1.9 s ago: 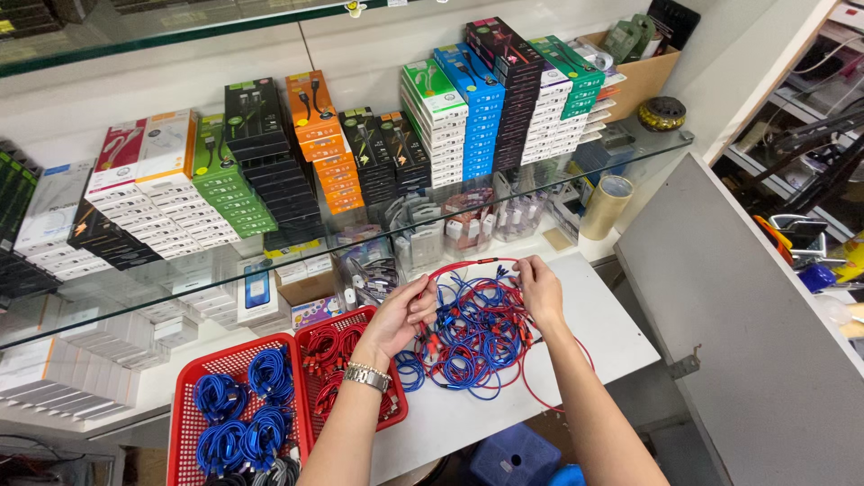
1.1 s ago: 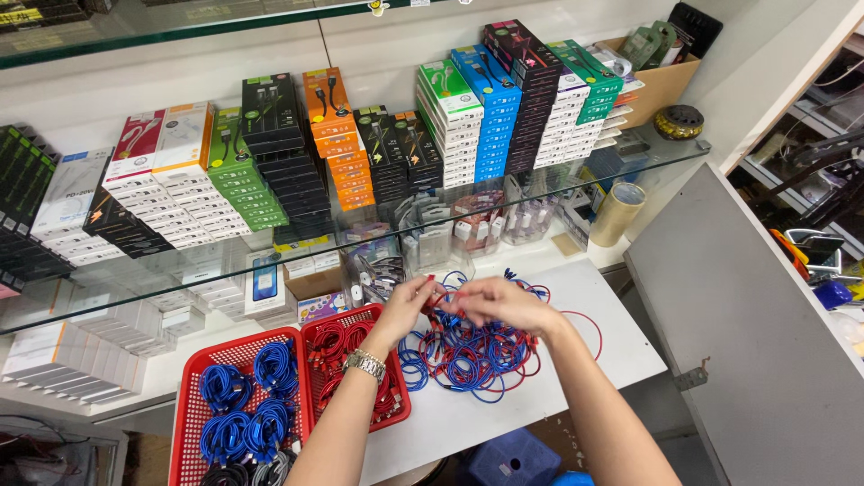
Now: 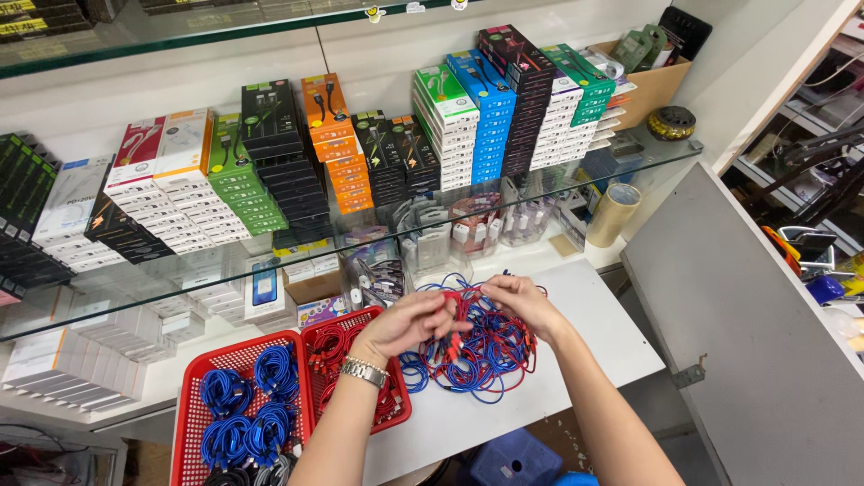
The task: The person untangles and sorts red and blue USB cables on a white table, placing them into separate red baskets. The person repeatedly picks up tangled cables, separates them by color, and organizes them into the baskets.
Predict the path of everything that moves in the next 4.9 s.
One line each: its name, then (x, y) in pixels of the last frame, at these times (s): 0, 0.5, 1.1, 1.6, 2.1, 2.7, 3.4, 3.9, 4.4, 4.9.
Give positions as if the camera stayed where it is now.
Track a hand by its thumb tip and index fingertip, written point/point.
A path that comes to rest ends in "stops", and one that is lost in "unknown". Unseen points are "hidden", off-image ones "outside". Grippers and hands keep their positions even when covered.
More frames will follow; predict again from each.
red braided USB cable: (452, 308) (440, 299) (414, 254) (413, 289) (429, 324) (418, 294) (435, 279) (447, 315) (466, 302) (455, 299)
left hand: (443, 297)/(452, 312) (446, 302)/(439, 315) (418, 246)/(428, 243) (409, 302)/(415, 294) (422, 309)/(406, 325) (416, 290)/(422, 299) (436, 267)/(447, 274) (450, 292)/(468, 309) (460, 307)/(461, 290) (454, 306)/(453, 285)
right hand: (482, 289)/(476, 297) (470, 315)/(466, 319) (472, 318)/(460, 331) (507, 310)/(506, 314) (548, 296)/(553, 297) (468, 326)/(463, 331) (444, 335)/(442, 336) (466, 307)/(459, 306) (478, 298)/(478, 289) (462, 302)/(463, 291)

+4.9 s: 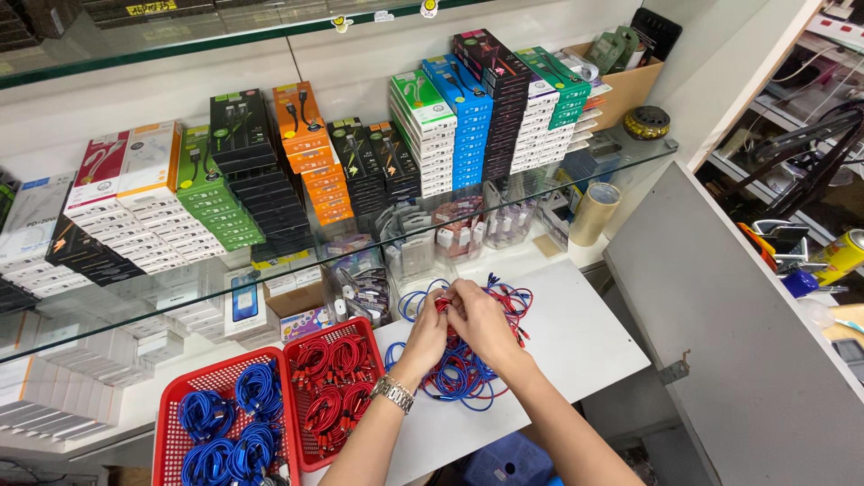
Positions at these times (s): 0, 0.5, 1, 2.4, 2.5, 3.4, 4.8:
red braided USB cable: (443, 305) (449, 318) (390, 347) hidden hidden hidden hidden
blue braided USB cable: hidden hidden hidden hidden (411, 345) (422, 328) (448, 305)
left hand: (442, 312)/(440, 291) (437, 319)/(437, 290) (380, 356)/(381, 335) (389, 351)/(382, 350) (404, 343)/(398, 343) (417, 300)/(422, 288) (432, 281)/(437, 303)
right hand: (450, 309)/(450, 298) (468, 293)/(454, 300) (406, 331)/(399, 326) (399, 356)/(398, 352) (417, 344)/(417, 338) (443, 332)/(440, 345) (483, 318)/(490, 325)

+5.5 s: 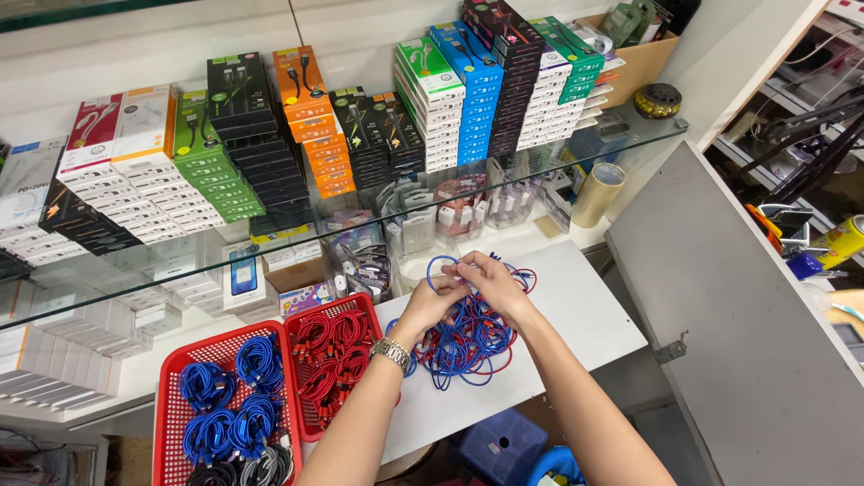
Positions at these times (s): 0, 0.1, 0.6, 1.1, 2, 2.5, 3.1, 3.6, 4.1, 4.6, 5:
blue braided USB cable: (443, 270) (438, 266) (414, 290) (451, 278) (459, 281) (463, 273) (445, 270) (449, 282) (480, 276) (455, 274) (452, 252)
left hand: (471, 289)/(467, 296) (463, 284)/(466, 288) (418, 266)/(422, 272) (443, 273)/(449, 279) (449, 296)/(453, 307) (452, 322)/(454, 314) (422, 257)/(430, 271) (443, 277)/(436, 276) (466, 314)/(470, 329) (428, 271)/(439, 286) (449, 295)/(450, 292)
right hand: (464, 266)/(455, 271) (467, 274)/(453, 268) (483, 332)/(479, 340) (479, 298)/(468, 304) (475, 292)/(471, 280) (479, 269)/(481, 277) (492, 310)/(501, 325) (458, 282)/(457, 287) (494, 264)/(497, 255) (470, 292)/(466, 306) (481, 269)/(466, 269)

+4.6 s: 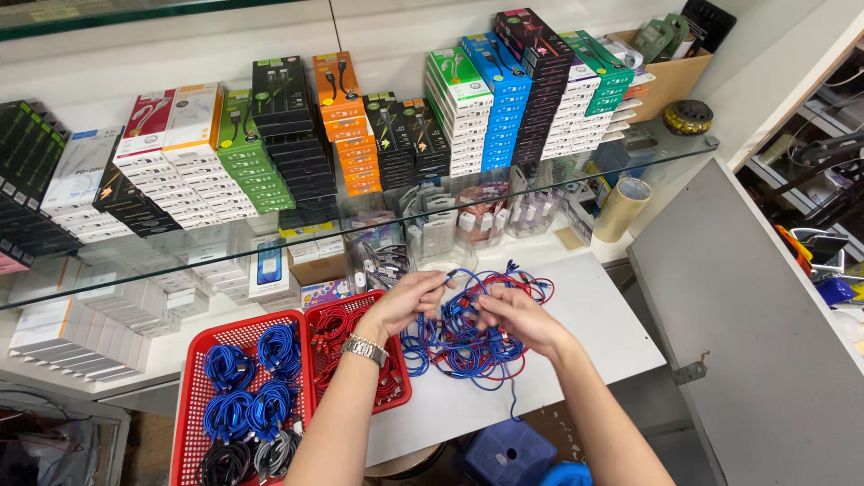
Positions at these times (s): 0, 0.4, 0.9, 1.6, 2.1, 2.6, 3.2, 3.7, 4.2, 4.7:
blue braided USB cable: (468, 278) (466, 257) (457, 266) (442, 266) (463, 280) (460, 263) (431, 286) (446, 283) (447, 297) (431, 267)
left hand: (442, 274)/(452, 289) (462, 299)/(463, 296) (462, 282)/(455, 287) (448, 272)/(449, 282) (443, 281)/(449, 296) (426, 275)/(431, 300) (435, 279)/(438, 285) (433, 261)/(452, 267) (444, 285)/(453, 316) (444, 269)/(445, 271)
right hand: (482, 296)/(478, 310) (494, 275)/(479, 274) (479, 289)/(480, 268) (488, 322)/(482, 327) (516, 292)/(522, 273) (511, 247)/(502, 254) (445, 325)/(438, 341) (460, 312)/(451, 323) (497, 266)/(488, 276) (446, 337)/(433, 351)

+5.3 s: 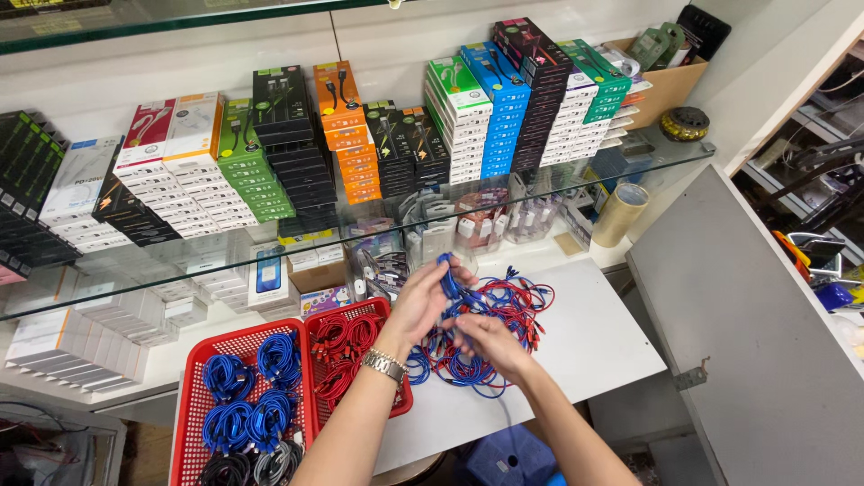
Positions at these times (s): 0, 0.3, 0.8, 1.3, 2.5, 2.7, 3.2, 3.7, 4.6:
blue braided USB cable: (450, 281) (454, 314) (446, 273) (442, 326) (459, 306) (454, 306) (456, 298) (462, 295) (373, 331)
left hand: (439, 266)/(454, 268) (448, 295)/(443, 318) (440, 256)/(455, 259) (452, 315)/(449, 336) (456, 314)/(455, 302) (447, 305)/(441, 293) (447, 303)/(449, 292) (453, 302)/(452, 280) (355, 341)/(342, 322)
right hand: (460, 319)/(445, 327) (479, 310)/(471, 318) (458, 323)/(446, 326) (484, 309)/(479, 310) (467, 294)/(475, 295) (476, 301)/(477, 295) (477, 294)/(470, 288) (475, 293)/(477, 277) (381, 326)/(373, 314)

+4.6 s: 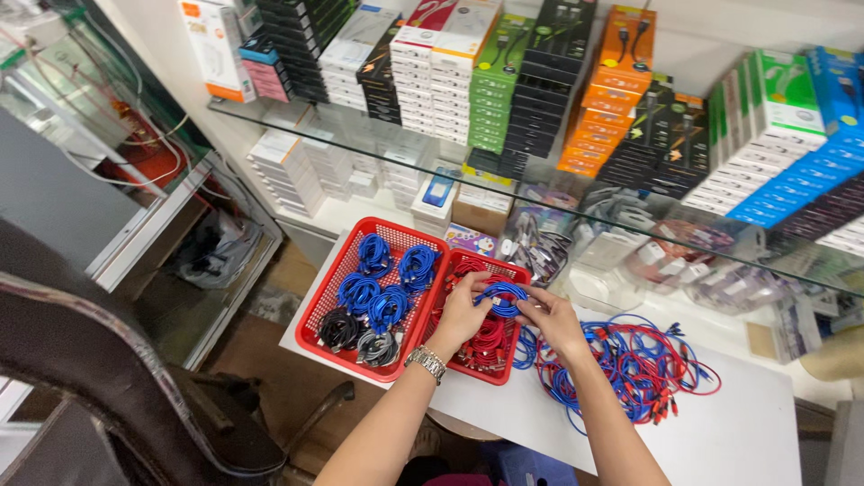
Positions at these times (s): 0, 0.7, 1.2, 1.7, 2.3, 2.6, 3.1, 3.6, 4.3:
blue braided USB cable: (502, 298) (378, 285) (370, 284) (375, 279) (354, 292) stops
tangled bunch of red and blue cables: (621, 371) (621, 371) (621, 371) (621, 371) (621, 371) (621, 371) (621, 371) (603, 373) (615, 371)
left hand: (489, 301)/(487, 276) (359, 294)/(352, 286) (350, 293)/(340, 285) (361, 267)/(358, 262) (476, 262)/(476, 259) (543, 282)/(543, 278) (598, 315)/(598, 313) (591, 339)/(590, 338) (577, 357)/(571, 338)
right hand: (520, 304)/(517, 287) (388, 282)/(387, 270) (372, 283)/(376, 269) (383, 265)/(384, 255) (481, 267)/(481, 256) (544, 287)/(546, 278) (611, 364)/(623, 357) (627, 372)/(637, 357) (698, 398)/(721, 392)

